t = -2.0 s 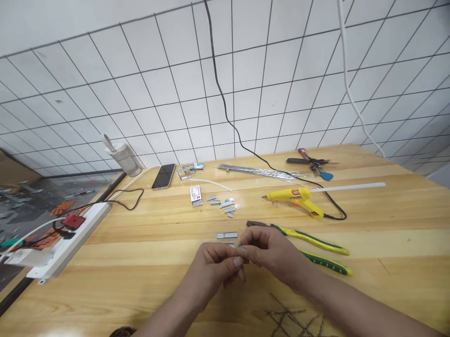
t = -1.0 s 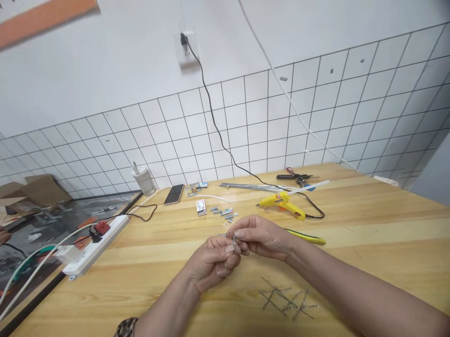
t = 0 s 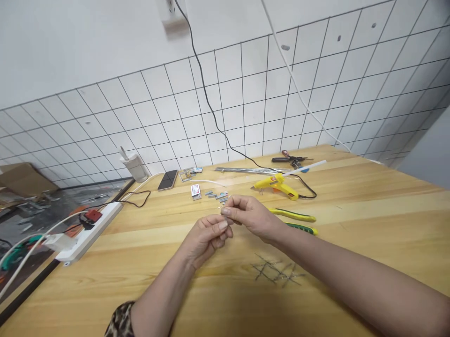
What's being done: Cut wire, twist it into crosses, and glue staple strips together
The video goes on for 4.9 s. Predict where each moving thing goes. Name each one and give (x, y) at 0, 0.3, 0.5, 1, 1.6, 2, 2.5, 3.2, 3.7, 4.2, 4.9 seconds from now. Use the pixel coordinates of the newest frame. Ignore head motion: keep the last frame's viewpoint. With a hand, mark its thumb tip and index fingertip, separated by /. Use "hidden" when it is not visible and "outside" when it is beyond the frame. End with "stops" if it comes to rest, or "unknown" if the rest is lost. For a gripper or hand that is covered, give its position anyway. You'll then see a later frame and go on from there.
short bent silver wire pieces: (226, 218) (227, 220) (228, 222) (233, 225) (231, 223) (232, 227) (229, 225) stops
left hand: (230, 225)/(233, 228) (229, 222)/(227, 231) (229, 223)/(225, 235) (235, 227)/(232, 237) (235, 227)/(234, 235) (236, 233)/(238, 234) (235, 227)/(238, 240) (238, 226)/(241, 236) (237, 227)/(240, 236) (237, 230)/(238, 240) (236, 227)/(238, 240)
right hand: (222, 212)/(229, 217) (221, 212)/(227, 217) (220, 215)/(226, 217) (225, 218)/(234, 220) (227, 214)/(231, 217) (227, 218)/(237, 223) (224, 220)/(233, 226) (233, 221)/(237, 226) (233, 227)/(234, 229) stops

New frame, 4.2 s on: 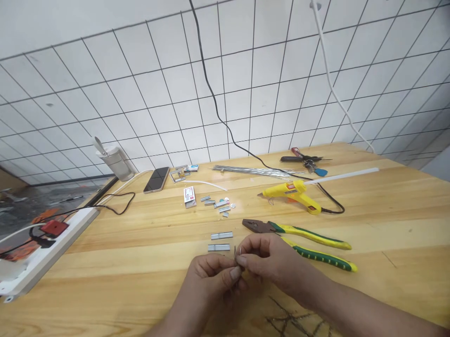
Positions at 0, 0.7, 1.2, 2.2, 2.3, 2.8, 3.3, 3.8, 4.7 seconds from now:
short bent silver wire pieces: (236, 256) (234, 254) (233, 254) (236, 258) (238, 260) (250, 287) (268, 325) (256, 306) (237, 256)
right hand: (238, 262)/(241, 263) (238, 262)/(241, 263) (234, 259)/(239, 264) (317, 219)/(316, 227) (334, 219)/(330, 227) (358, 223)/(351, 228) (243, 223)/(241, 231) (199, 213)/(200, 210) (238, 259)/(238, 261)

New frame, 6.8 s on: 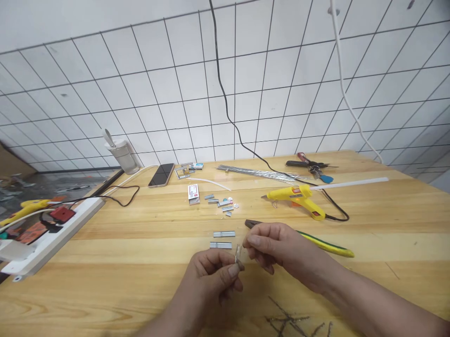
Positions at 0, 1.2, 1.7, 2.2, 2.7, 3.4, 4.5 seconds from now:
short bent silver wire pieces: (238, 255) (241, 262) (245, 267) (240, 259) (245, 266) (240, 263) (240, 262)
left hand: (242, 266)/(238, 276) (245, 269)/(239, 282) (248, 274)/(240, 287) (244, 266)/(242, 275) (250, 272)/(245, 285) (240, 268)/(242, 279) (243, 269)/(244, 280)
right hand: (246, 238)/(251, 253) (237, 250)/(246, 263) (239, 250)/(252, 266) (238, 246)/(247, 263) (239, 251)/(253, 267) (239, 251)/(245, 261) (236, 249)/(245, 263)

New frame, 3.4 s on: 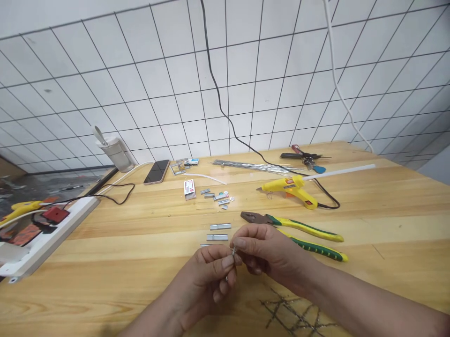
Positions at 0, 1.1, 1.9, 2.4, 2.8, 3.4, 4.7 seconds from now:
short bent silver wire pieces: (234, 253) (234, 251) (233, 253) (236, 255) (233, 255) (236, 267) (234, 250)
left hand: (234, 257)/(236, 267) (237, 258)/(239, 268) (234, 257)/(232, 273) (236, 257)/(244, 264) (236, 260)/(241, 270) (238, 271)/(240, 286) (237, 257)/(240, 263)
right hand: (233, 241)/(239, 251) (230, 239)/(239, 252) (231, 243)/(237, 256) (232, 242)/(244, 253) (229, 243)/(238, 255) (230, 252)/(245, 262) (231, 244)/(230, 248)

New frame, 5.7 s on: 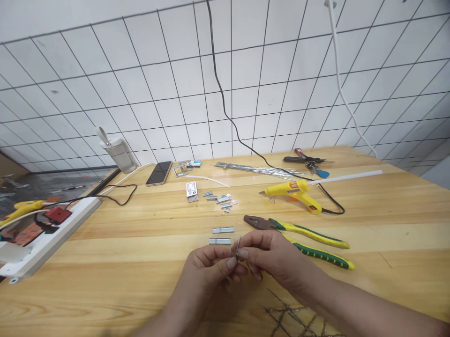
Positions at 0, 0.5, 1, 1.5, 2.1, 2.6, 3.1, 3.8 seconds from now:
right hand: (235, 251)/(236, 257) (236, 252)/(238, 256) (235, 251)/(241, 255) (234, 252)/(242, 257) (239, 239)/(237, 251) (238, 243)/(240, 249) (240, 243)/(240, 248) (240, 248)/(244, 249)

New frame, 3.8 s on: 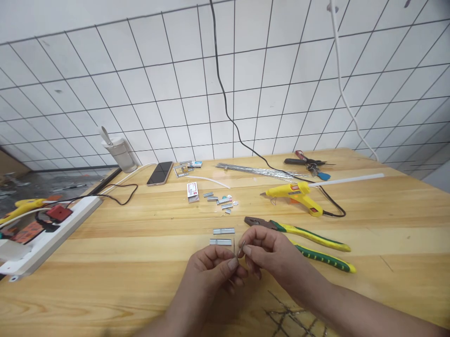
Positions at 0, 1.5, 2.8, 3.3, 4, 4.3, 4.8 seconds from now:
right hand: (241, 249)/(245, 250) (261, 253)/(260, 272) (262, 242)/(250, 247) (264, 241)/(251, 249) (249, 261)/(243, 272) (243, 247)/(241, 251) (239, 251)/(238, 254)

